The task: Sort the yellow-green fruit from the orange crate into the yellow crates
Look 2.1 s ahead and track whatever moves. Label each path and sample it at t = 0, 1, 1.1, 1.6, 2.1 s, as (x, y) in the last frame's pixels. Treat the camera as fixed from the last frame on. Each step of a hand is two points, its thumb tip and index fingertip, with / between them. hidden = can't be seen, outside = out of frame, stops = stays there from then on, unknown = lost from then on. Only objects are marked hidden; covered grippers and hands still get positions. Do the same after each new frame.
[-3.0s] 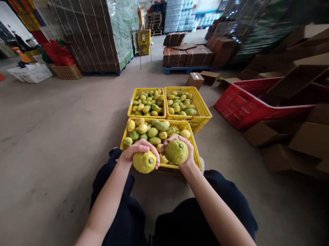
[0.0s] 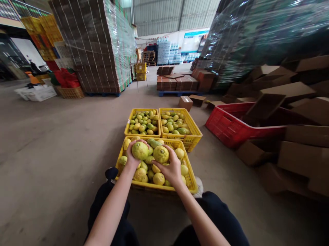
large yellow citron: (161, 154) (162, 156) (164, 156) (168, 156) (167, 154)
yellow-green citron: (140, 150) (136, 145) (135, 145) (133, 145) (130, 147)
left hand: (135, 140)/(140, 142) (130, 143)/(139, 141) (132, 144)/(139, 140) (127, 141)/(137, 139) (125, 145)/(130, 141)
right hand: (153, 159)/(162, 146) (166, 150)/(162, 147) (168, 149)/(163, 146) (172, 148)/(166, 148) (171, 148)/(167, 146)

